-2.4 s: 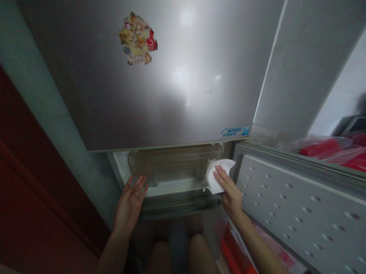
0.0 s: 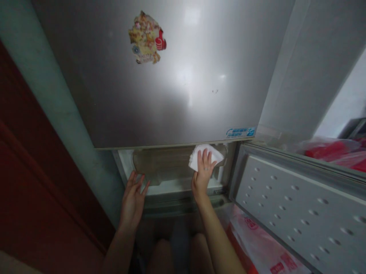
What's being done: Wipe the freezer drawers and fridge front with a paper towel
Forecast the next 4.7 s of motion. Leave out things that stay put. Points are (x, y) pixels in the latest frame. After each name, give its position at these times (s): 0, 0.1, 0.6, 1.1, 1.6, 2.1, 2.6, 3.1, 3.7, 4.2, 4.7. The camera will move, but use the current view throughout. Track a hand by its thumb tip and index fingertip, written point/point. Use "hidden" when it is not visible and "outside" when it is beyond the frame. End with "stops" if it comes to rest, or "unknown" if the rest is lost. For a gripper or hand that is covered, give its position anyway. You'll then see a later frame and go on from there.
folded white paper towel: (205, 158) (191, 159) (150, 164) (222, 157) (169, 162) (143, 170) (171, 166) (216, 168) (216, 171) (213, 164) (209, 160)
left hand: (139, 182)/(137, 173) (139, 182)/(136, 173) (131, 181)/(135, 175) (131, 182)/(135, 174) (132, 181)/(135, 174) (127, 184)/(134, 180) (128, 186)/(134, 179) (137, 184)/(137, 177) (160, 181)/(144, 167) (159, 174)/(144, 163) (159, 169)/(145, 157)
right hand: (199, 171)/(200, 152) (188, 173)/(185, 153) (143, 176)/(138, 164) (220, 168)/(215, 154) (167, 173)/(158, 162) (140, 185)/(133, 177) (174, 179)/(165, 172) (224, 179)/(218, 164) (218, 187)/(218, 167) (216, 182)/(214, 161) (212, 175)/(211, 158)

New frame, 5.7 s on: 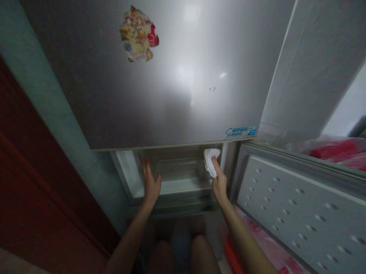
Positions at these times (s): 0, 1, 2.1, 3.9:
folded white paper towel: (211, 162) (200, 166) (200, 168) (222, 217)
shallow clear freezer drawer: hidden (179, 173) (179, 173) (177, 206)
left hand: (159, 171)/(148, 157) (167, 171)/(168, 170) (164, 168)/(167, 171) (159, 221)/(164, 226)
right hand: (213, 175)/(212, 159) (200, 169)/(200, 165) (201, 171)/(201, 168) (224, 227)/(220, 217)

